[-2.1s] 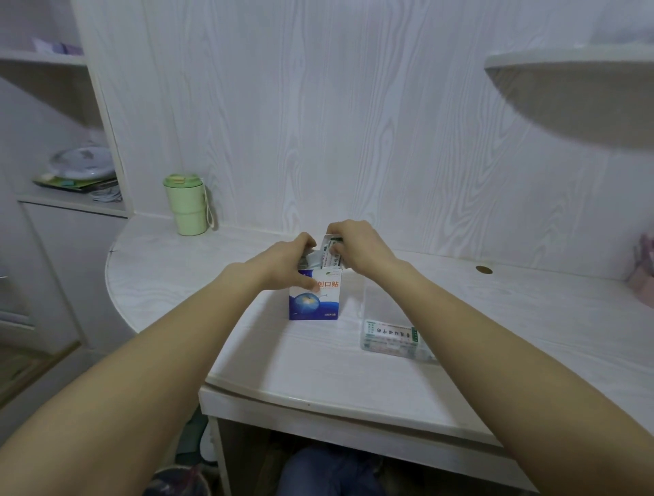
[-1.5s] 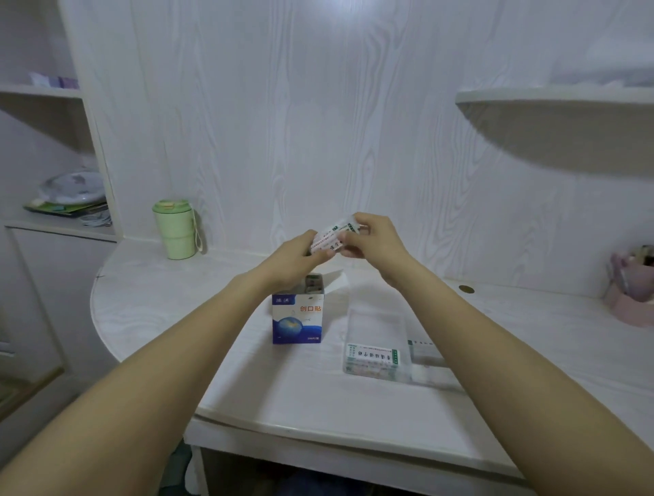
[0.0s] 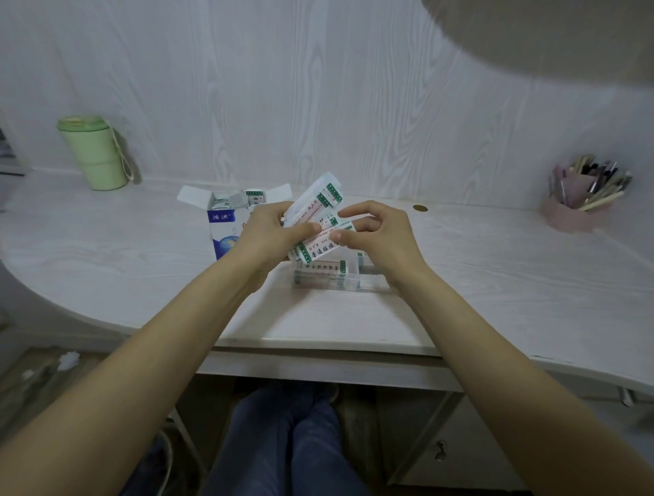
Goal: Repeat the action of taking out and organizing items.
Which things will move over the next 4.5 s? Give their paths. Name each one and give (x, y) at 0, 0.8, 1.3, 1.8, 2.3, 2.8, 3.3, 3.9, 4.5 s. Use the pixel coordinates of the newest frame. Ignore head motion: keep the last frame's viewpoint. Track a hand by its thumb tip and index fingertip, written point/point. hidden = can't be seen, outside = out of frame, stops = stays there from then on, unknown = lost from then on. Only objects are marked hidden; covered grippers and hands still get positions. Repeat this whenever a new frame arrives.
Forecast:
bunch of wrapped bandages: (313, 204) (326, 200) (334, 194) (333, 188) (338, 190) (339, 188) (350, 196) (342, 191) (344, 192)
white and green wrapped bandage: (324, 240) (337, 238) (368, 228) (393, 231) (380, 257) (378, 259) (382, 257) hidden hidden
white and green wrapped bandage: hidden hidden hidden hidden hidden hidden (356, 226) (382, 250) (381, 259)
left hand: (321, 223)/(320, 210) (338, 223)/(333, 210) (351, 220)/(340, 199) (344, 208)/(337, 196) (348, 209)/(342, 196) (350, 210)/(344, 196) (362, 211)/(362, 207) (351, 209)/(349, 205) (355, 208)/(351, 205)
right hand: (330, 235)/(339, 218) (343, 231)/(353, 229) (372, 229)/(371, 214) (400, 230)/(393, 224) (381, 252)/(377, 251) (379, 250)/(374, 249) (373, 220)/(373, 213) (390, 239)/(395, 234) (396, 239)/(401, 235)

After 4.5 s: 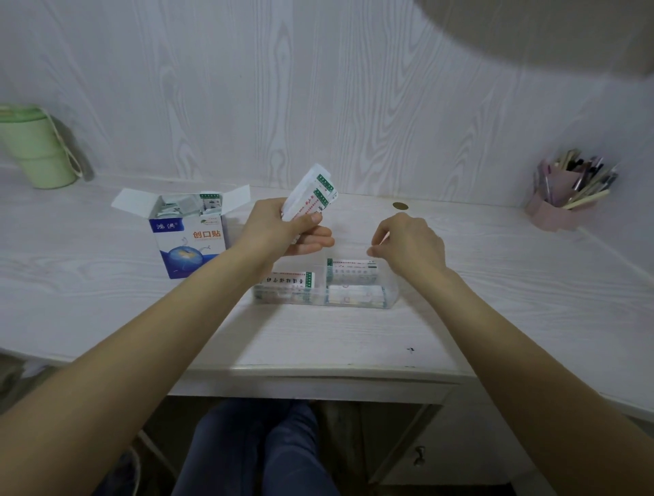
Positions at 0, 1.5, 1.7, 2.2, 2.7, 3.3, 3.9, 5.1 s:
bunch of wrapped bandages: (309, 196) (297, 200) (299, 201) (314, 212) (315, 200) (315, 198) (318, 198) (307, 196)
white and green wrapped bandage: hidden (352, 250) (350, 264) (352, 268) (352, 268) (352, 268) (352, 268) hidden
white and green wrapped bandage: hidden hidden hidden hidden (324, 240) (326, 239) (342, 224) (353, 256)
left hand: (320, 216)/(317, 211) (297, 207)/(301, 209) (301, 207)/(305, 210) (325, 230)/(326, 222) (325, 224)/(324, 212) (328, 223)/(327, 215) (327, 219)/(324, 210) (310, 207)/(314, 201)
right hand: (369, 246)/(375, 242) (366, 242)/(367, 241) (359, 254)/(362, 255) (336, 209)/(335, 222) (340, 234)/(345, 224) (338, 231)/(341, 232) (360, 215)/(354, 220) (364, 251)/(358, 247)

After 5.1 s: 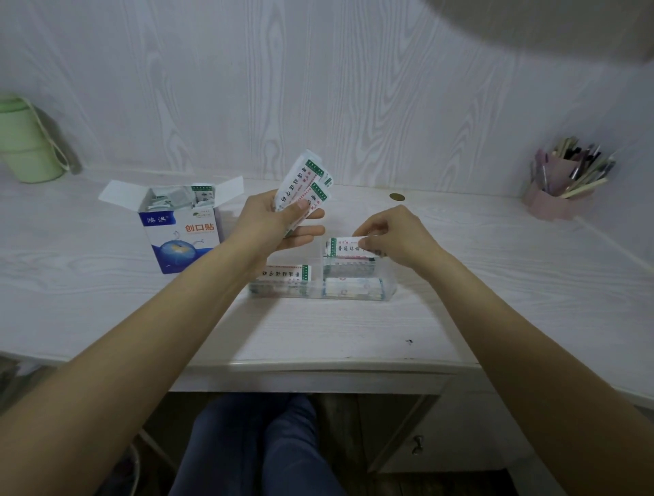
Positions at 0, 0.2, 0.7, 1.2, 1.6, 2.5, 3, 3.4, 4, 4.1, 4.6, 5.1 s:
bunch of wrapped bandages: (302, 186) (306, 185) (305, 184) (307, 190) (317, 195) (300, 193) (315, 195) (289, 188) (300, 189) (301, 189) (316, 199) (314, 211)
white and green wrapped bandage: hidden hidden hidden hidden (321, 229) (348, 256) (349, 258) (349, 258) hidden hidden hidden hidden
white and green wrapped bandage: hidden hidden hidden hidden hidden (311, 213) (320, 223) (352, 219) (346, 252) (346, 255) (351, 256) (351, 256)
left hand: (306, 197)/(310, 192) (308, 197)/(312, 191) (307, 197)/(311, 191) (318, 213)/(319, 201) (315, 203)/(325, 208) (300, 204)/(299, 197) (319, 209)/(323, 205) (292, 199)/(297, 198) (302, 202)/(306, 199) (304, 201)/(307, 200) (321, 215)/(324, 211) (312, 216)/(315, 212)
right hand: (362, 242)/(355, 239) (360, 245)/(352, 246) (338, 253)/(333, 249) (334, 203)/(333, 194) (333, 218)/(343, 207) (354, 251)/(353, 251) (332, 213)/(337, 204) (372, 200)/(371, 211) (348, 250)/(350, 246) (345, 253)/(349, 251) (343, 193)/(343, 199) (336, 221)/(340, 214)

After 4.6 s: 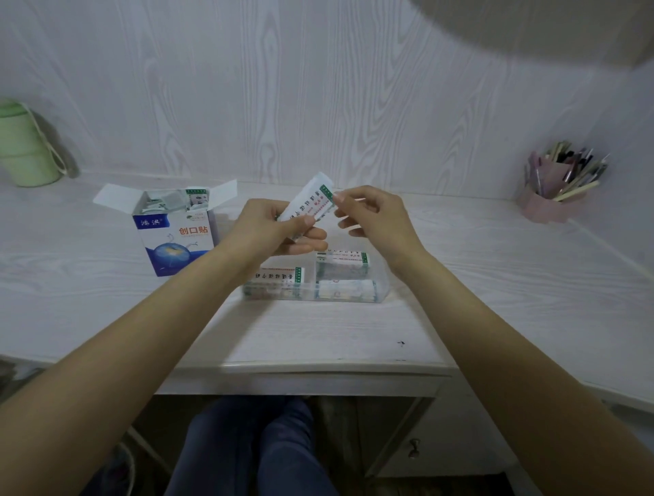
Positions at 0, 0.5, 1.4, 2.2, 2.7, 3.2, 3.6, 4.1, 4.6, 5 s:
bunch of wrapped bandages: (309, 202) (306, 214) (298, 210) (298, 211) (298, 208) (301, 203) (300, 207) (301, 206) (317, 222) (325, 233)
white and green wrapped bandage: hidden (324, 242) (338, 259) (341, 257) (341, 257) (341, 257) hidden hidden hidden hidden
white and green wrapped bandage: hidden hidden hidden (310, 235) (319, 232) (339, 224) (343, 251) (342, 257) (342, 257) hidden
left hand: (313, 218)/(316, 214) (305, 219)/(308, 215) (295, 215)/(297, 211) (307, 220)/(304, 213) (303, 217)/(302, 211) (303, 210)/(300, 206) (302, 212)/(301, 208) (304, 214)/(304, 209) (314, 214)/(320, 220) (327, 232)/(337, 238)
right hand: (335, 196)/(336, 202) (329, 224)/(333, 217) (339, 250)/(347, 251) (320, 224)/(326, 205) (331, 223)/(333, 220) (356, 210)/(359, 217) (352, 249)/(345, 242) (344, 230)/(338, 218) (333, 224)/(334, 215) (340, 222)/(345, 208)

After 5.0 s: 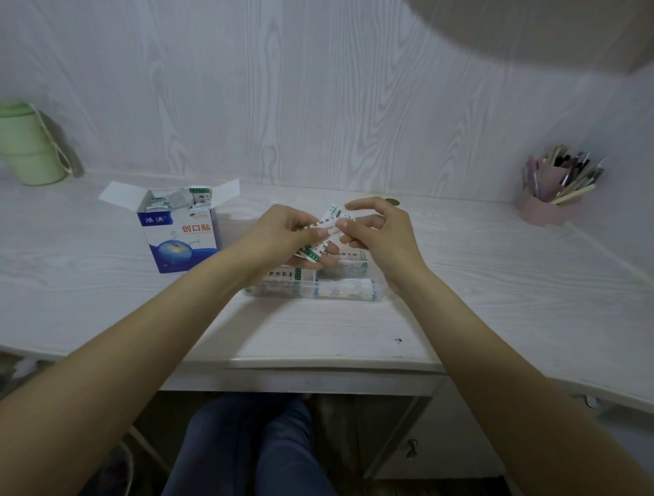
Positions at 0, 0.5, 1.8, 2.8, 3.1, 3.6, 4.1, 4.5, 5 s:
bunch of wrapped bandages: (325, 231) (341, 234) (337, 257) hidden hidden hidden hidden hidden hidden
small bunch of wrapped bandages: hidden hidden hidden hidden hidden (173, 199) (167, 197) (159, 187) (179, 157)
left hand: (327, 231)/(336, 237) (330, 230)/(333, 227) (327, 250)/(324, 244) (173, 213)/(164, 172) (164, 214)/(162, 193) (149, 191)/(155, 191) (163, 181)/(155, 180) (157, 161)/(151, 162) (172, 161)/(166, 173)
right hand: (340, 221)/(345, 207) (353, 228)/(359, 230) (343, 251)/(346, 252) (197, 184)/(190, 175) (174, 195)/(177, 198) (192, 196)/(188, 203) (195, 195)/(192, 204) (162, 183)/(178, 189) (183, 152)/(194, 162)

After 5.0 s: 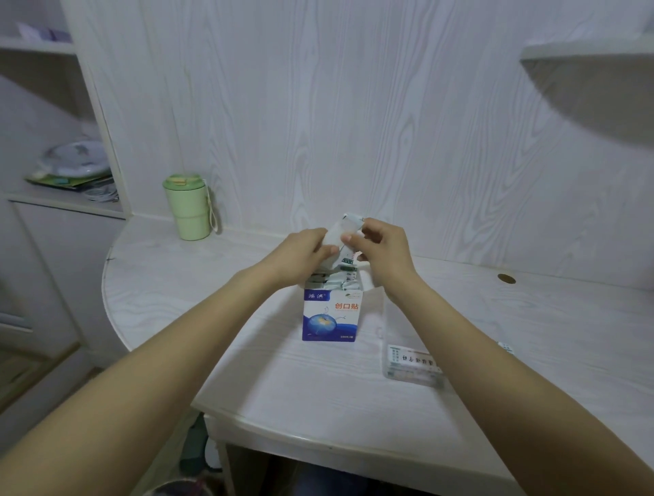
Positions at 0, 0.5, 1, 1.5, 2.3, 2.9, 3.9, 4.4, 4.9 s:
small bunch of wrapped bandages: (340, 241) (390, 233) (459, 303) (454, 304) (460, 304) (463, 312) (440, 312) (450, 309) (446, 308)
white and green wrapped bandage: hidden hidden (498, 326) (544, 356) (498, 359) (511, 368) (511, 368) hidden hidden
white and green wrapped bandage: hidden hidden hidden hidden hidden hidden (494, 327) (482, 347) (495, 356)
left hand: (335, 245)/(328, 254) (388, 238)/(383, 256) (462, 306)/(465, 322) (453, 305)/(456, 312) (463, 304)/(464, 306) (467, 316)/(468, 316) (438, 314)/(441, 314) (447, 309)/(454, 312) (451, 313)/(450, 307)
right hand: (345, 237)/(352, 246) (390, 234)/(388, 226) (480, 308)/(479, 304) (527, 322)/(528, 338) (489, 365)/(488, 367) (491, 347)/(483, 345) (498, 323)/(501, 307) (489, 338)/(495, 340) (475, 303)/(472, 309)

